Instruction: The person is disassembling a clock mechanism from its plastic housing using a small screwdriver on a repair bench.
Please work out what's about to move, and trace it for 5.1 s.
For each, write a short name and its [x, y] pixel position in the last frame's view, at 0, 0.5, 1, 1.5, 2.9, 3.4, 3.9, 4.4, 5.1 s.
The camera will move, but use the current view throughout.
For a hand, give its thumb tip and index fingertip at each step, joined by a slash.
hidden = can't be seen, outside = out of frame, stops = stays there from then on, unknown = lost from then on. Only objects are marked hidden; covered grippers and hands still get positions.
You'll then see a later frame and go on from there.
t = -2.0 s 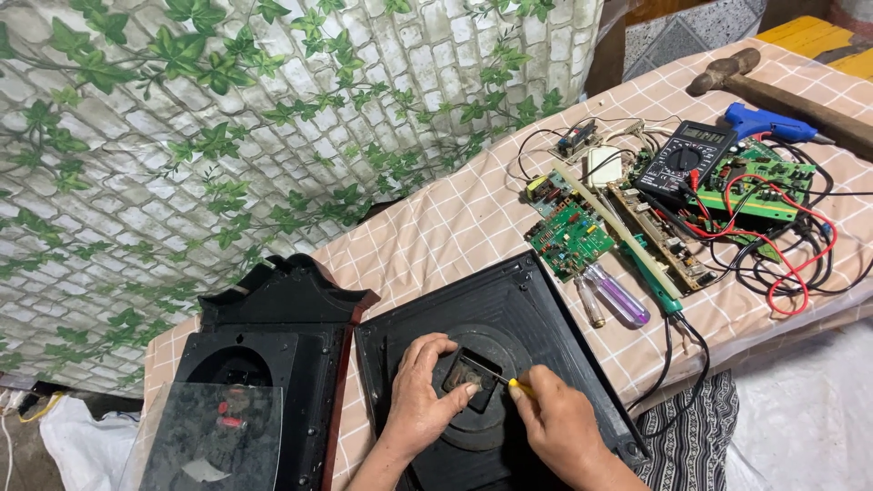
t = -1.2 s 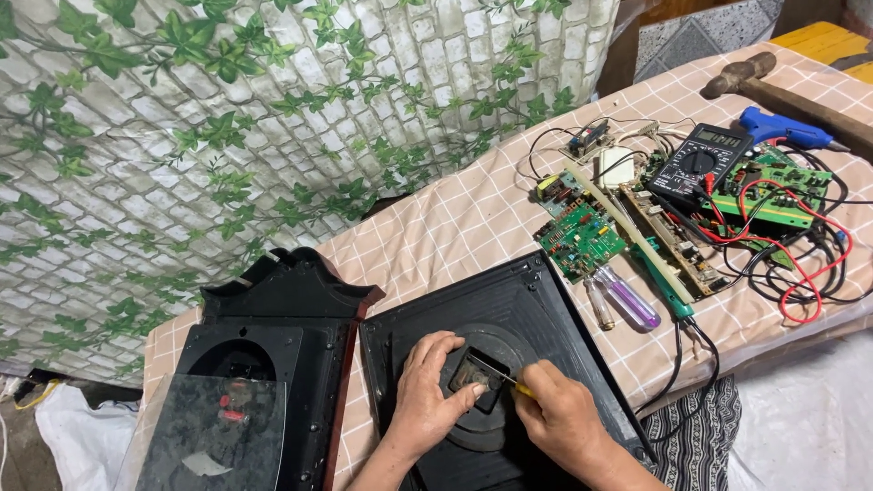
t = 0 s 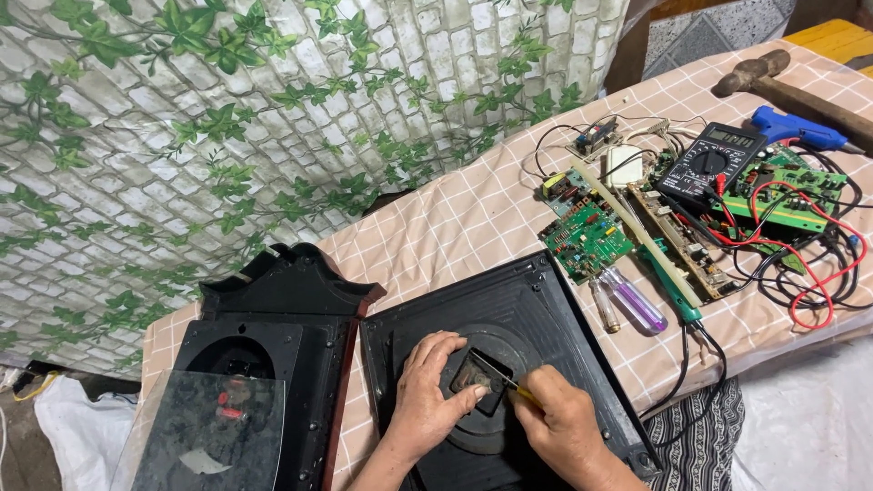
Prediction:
small yellow-handled screwdriver: [521, 391] [561, 405] [554, 404] [552, 405] [519, 385] [517, 382] [519, 372] [528, 386] [527, 388]
left hand: [483, 387]/[467, 345] [483, 390]/[474, 359] [470, 421]/[471, 363] [481, 407]/[472, 340] [480, 389]/[465, 335] stops
right hand: [518, 392]/[527, 402] [549, 410]/[562, 413] [542, 407]/[556, 410] [541, 409]/[550, 406] [519, 391]/[520, 385] [518, 388]/[520, 384] [520, 374]/[540, 384] [528, 392]/[530, 388] [525, 391]/[527, 392]

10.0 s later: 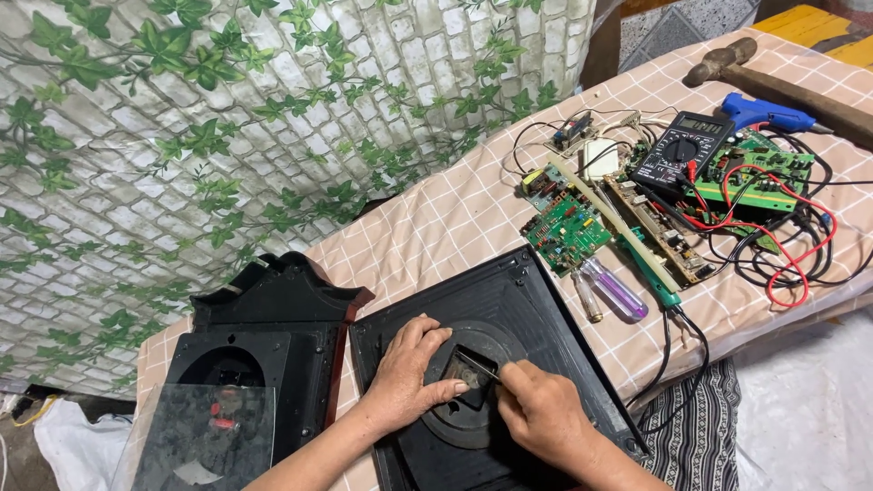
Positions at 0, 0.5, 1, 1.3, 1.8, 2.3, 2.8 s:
small yellow-handled screwdriver: [498, 379] [502, 369] [506, 381] [489, 373] [518, 375] [517, 383] [606, 409]
left hand: [465, 385]/[450, 333] [465, 386]/[451, 335] [463, 388]/[449, 335] [463, 387]/[448, 334] [465, 386]/[451, 334] [461, 387]/[443, 337] [385, 413]/[358, 379]
right hand: [505, 392]/[514, 393] [500, 378]/[518, 380] [494, 390]/[506, 382] [504, 385]/[509, 391] [501, 366]/[510, 371] [502, 391]/[523, 387] [597, 417]/[608, 415]

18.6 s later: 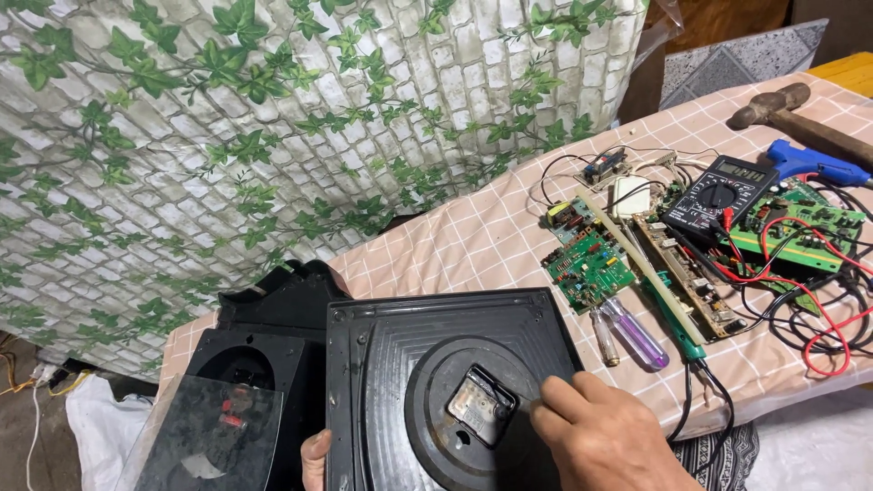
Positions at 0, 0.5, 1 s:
right hand: [551, 423]/[550, 425] [560, 386]/[549, 395] [545, 405]/[543, 406]

